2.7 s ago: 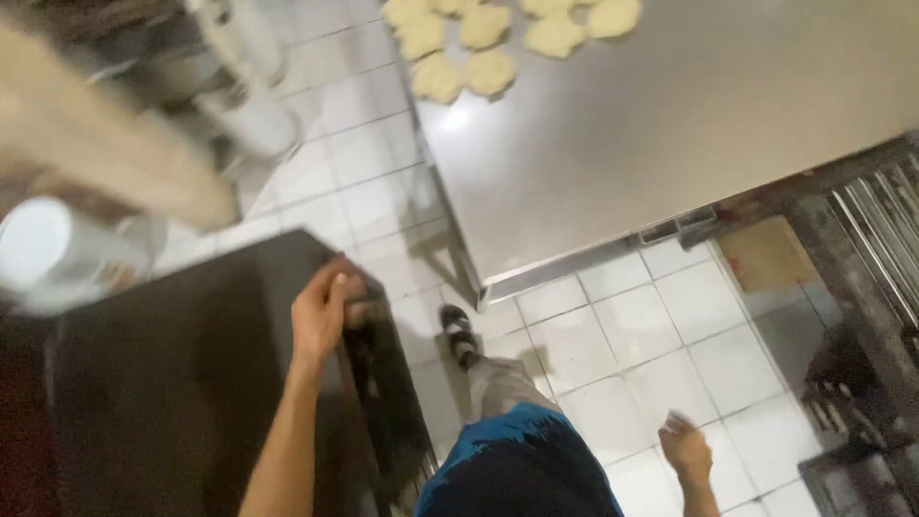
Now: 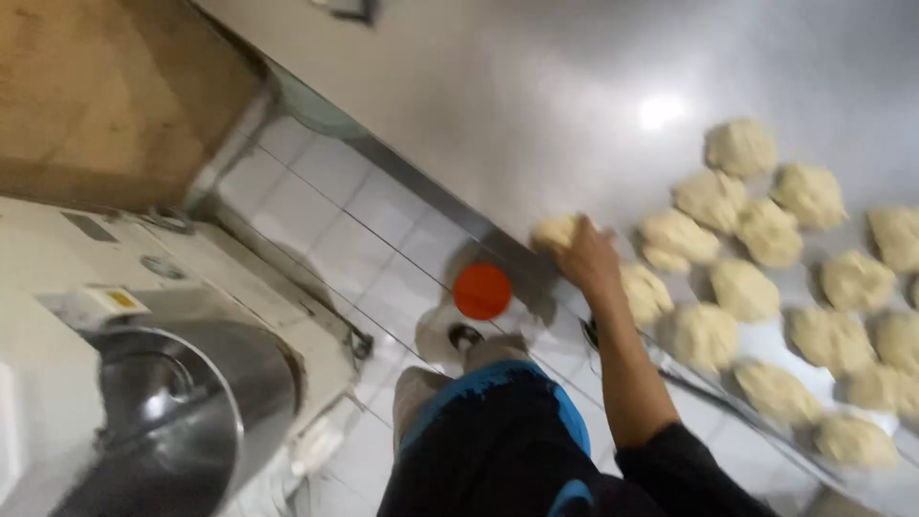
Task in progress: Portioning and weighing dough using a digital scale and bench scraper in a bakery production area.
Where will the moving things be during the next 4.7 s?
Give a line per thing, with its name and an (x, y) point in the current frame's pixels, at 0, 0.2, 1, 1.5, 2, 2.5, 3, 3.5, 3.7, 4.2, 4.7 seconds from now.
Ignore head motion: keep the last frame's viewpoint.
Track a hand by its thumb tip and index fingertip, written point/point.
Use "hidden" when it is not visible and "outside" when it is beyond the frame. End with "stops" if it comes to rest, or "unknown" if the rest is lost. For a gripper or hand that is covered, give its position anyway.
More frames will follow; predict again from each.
metal bench scraper with black handle: (352, 9) (352, 9) outside outside outside outside outside (317, 30) stops
right hand: (549, 247)/(593, 218) (540, 217)/(583, 216) outside/(366, 3) outside outside outside outside (299, 5)/(324, 11) stops

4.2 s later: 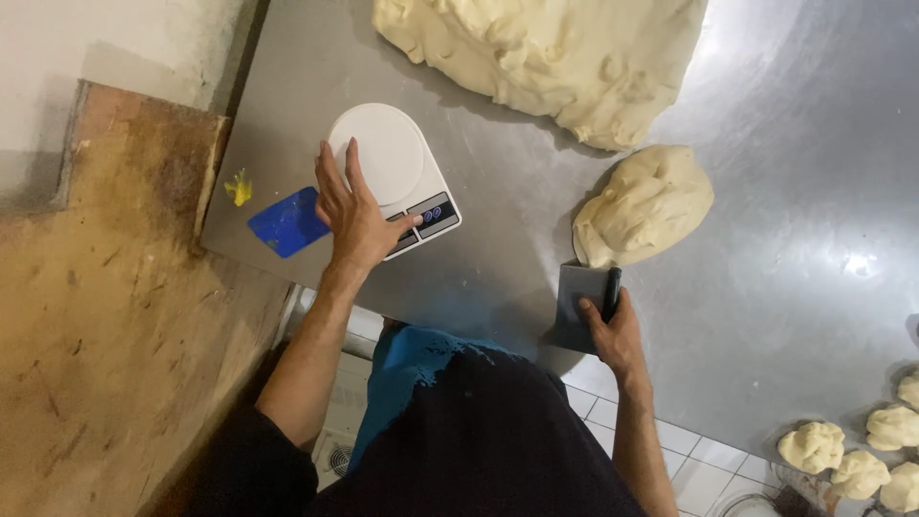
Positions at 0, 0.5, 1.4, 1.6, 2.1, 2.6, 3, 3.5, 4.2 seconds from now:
metal bench scraper with black handle: (587, 304) (588, 303) (585, 319) (587, 334) (577, 323) (582, 329) (701, 266) (633, 251) (519, 298)
medium oblong dough chunk: (645, 204) (645, 204) (655, 203) (649, 205) (633, 208) (633, 208) (652, 195) (607, 208) (630, 205)
lumpy dough portion: hidden hidden hidden hidden (518, 290) (358, 162) (383, 158) stops
left hand: (420, 222)/(349, 142) (408, 213)/(342, 146) (643, 255)/(686, 200) (599, 276)/(626, 236) (520, 309)/(528, 282) (484, 200)/(460, 148) (602, 254)/(614, 202) (503, 302)/(519, 278) (452, 277)/(452, 265)
right hand: (582, 299)/(599, 294) (583, 299)/(597, 292) (579, 310)/(588, 300) (580, 316)/(588, 307) (577, 312)/(588, 305) (593, 324)/(605, 320) (691, 263)/(712, 263) (622, 249)/(643, 240) (527, 294)/(547, 288)

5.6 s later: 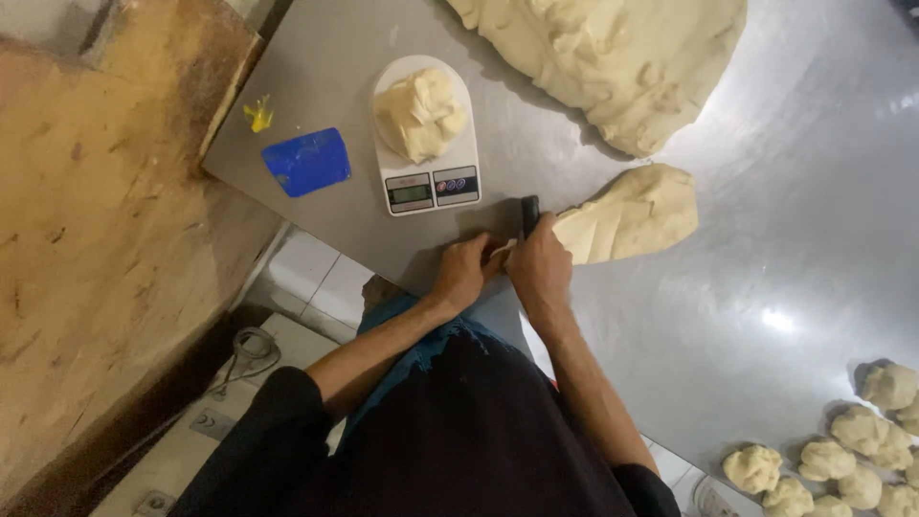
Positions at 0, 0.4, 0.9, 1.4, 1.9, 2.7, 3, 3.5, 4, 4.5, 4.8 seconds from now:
metal bench scraper with black handle: (523, 223) (542, 263) (524, 260) (569, 238) stops
lumpy dough portion: (421, 113) (421, 113) (430, 117) (464, 117) (462, 114) (421, 111) stops
small dough scrap: (501, 251) (490, 235) (486, 248) stops
small pinch of dough: hidden hidden hidden hidden hidden hidden hidden hidden hidden (526, 268) (499, 291)
left hand: (498, 254)/(496, 245) (487, 254)/(493, 239) (441, 116)/(435, 73) (479, 188)/(495, 165) (472, 139)/(477, 114) (469, 260)/(480, 230) (472, 254)/(488, 230) (474, 257)/(486, 232) (445, 131)/(379, 59) (537, 276)/(552, 264) (515, 302)/(514, 295)
right hand: (524, 241)/(540, 238) (542, 271)/(564, 266) (528, 258)/(550, 248) (531, 221)/(519, 194) (721, 272)/(721, 250) (535, 254)/(541, 232) (485, 261)/(491, 238) (489, 259)/(492, 240) (427, 110)/(413, 74) (536, 292)/(546, 254) (507, 313)/(520, 290)

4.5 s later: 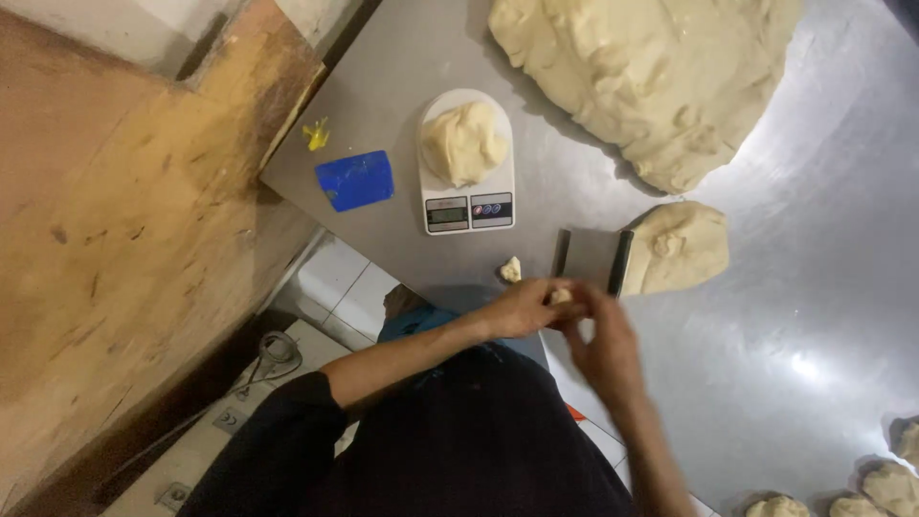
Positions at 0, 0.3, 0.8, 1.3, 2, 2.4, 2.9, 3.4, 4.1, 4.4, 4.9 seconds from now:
lumpy dough portion: (464, 141) (464, 141) (464, 141) (464, 141) (464, 141) (464, 141) (464, 141) (464, 141) (464, 141) (464, 141) (487, 114)
small pinch of dough: (560, 296) (530, 315) (499, 299) (419, 285) (444, 275) (447, 302) (416, 253) (482, 300) (746, 230) hidden hidden
left hand: (571, 305)/(585, 293) (545, 327)/(542, 321) (514, 309)/(517, 310) (427, 299)/(440, 292) (451, 278)/(446, 273) (452, 305)/(455, 296) (421, 259)/(431, 251) (483, 305)/(484, 306) (437, 240)/(433, 208) (419, 207)/(393, 160) (497, 151)/(501, 92)
right hand: (569, 320)/(582, 283) (538, 338)/(551, 316) (516, 321)/(520, 306) (500, 189)/(505, 166) (454, 287)/(453, 270) (520, 233)/(524, 224) (491, 169)/(475, 152) (490, 317)/(490, 294) (694, 254)/(699, 236) (589, 173)/(591, 151) (485, 135)/(495, 126)

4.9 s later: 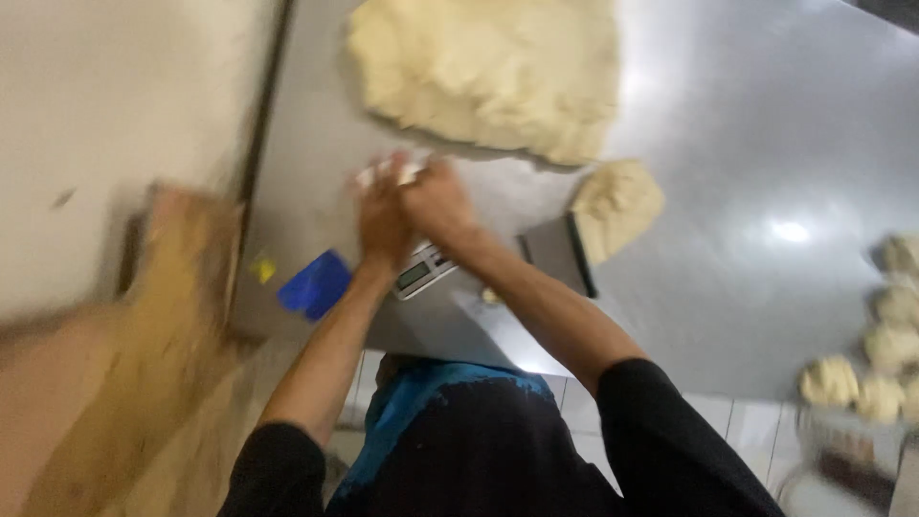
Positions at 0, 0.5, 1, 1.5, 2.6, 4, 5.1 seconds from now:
metal bench scraper with black handle: (560, 256) (560, 256) (560, 256) (560, 256) (699, 247) (641, 295) (627, 305)
lumpy dough portion: (402, 184) (422, 213) (568, 272) outside (847, 335) stops
left hand: (426, 208)/(403, 162) (452, 227)/(434, 193) (584, 275)/(590, 246) (573, 249)/(561, 227) (553, 288)/(544, 273) (430, 241)/(412, 202) (368, 185)/(345, 164)
right hand: (409, 200)/(413, 189) (651, 232)/(661, 204) (609, 259)/(583, 246) outside (694, 266)/(686, 260) (636, 305)/(657, 293) (625, 310)/(642, 310)

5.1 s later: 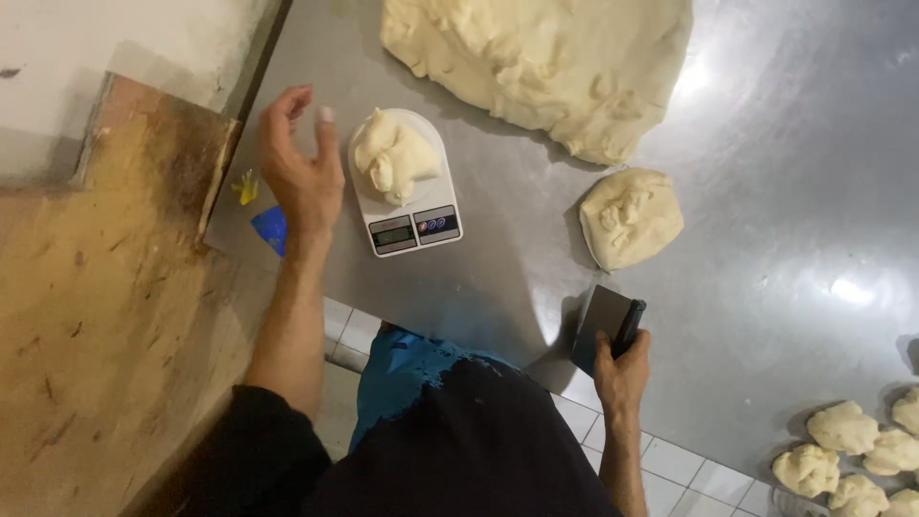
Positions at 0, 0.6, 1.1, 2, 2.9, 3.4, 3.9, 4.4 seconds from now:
metal bench scraper with black handle: (607, 329) (612, 332) (579, 302) (600, 347) (582, 319) (542, 252) (566, 339) (571, 332)
lumpy dough portion: (395, 155) (430, 199) (548, 306) (398, 167) stops
small dough scrap: hidden hidden hidden (563, 274) (528, 255) (524, 265) (510, 258) (510, 258)
left hand: (346, 129)/(325, 99) (441, 208)/(436, 162) (521, 333)/(544, 301) (460, 232)/(444, 189) (516, 268)/(522, 249) (510, 281)/(516, 261) (528, 221)/(530, 207) (341, 120)/(334, 91)
right hand: (602, 334)/(621, 339) (608, 337)/(623, 341) (593, 317)/(602, 300) (611, 360)/(625, 355) (579, 324)/(597, 321) (547, 282)/(559, 272) (568, 348)/(587, 348) (570, 341)/(591, 341)

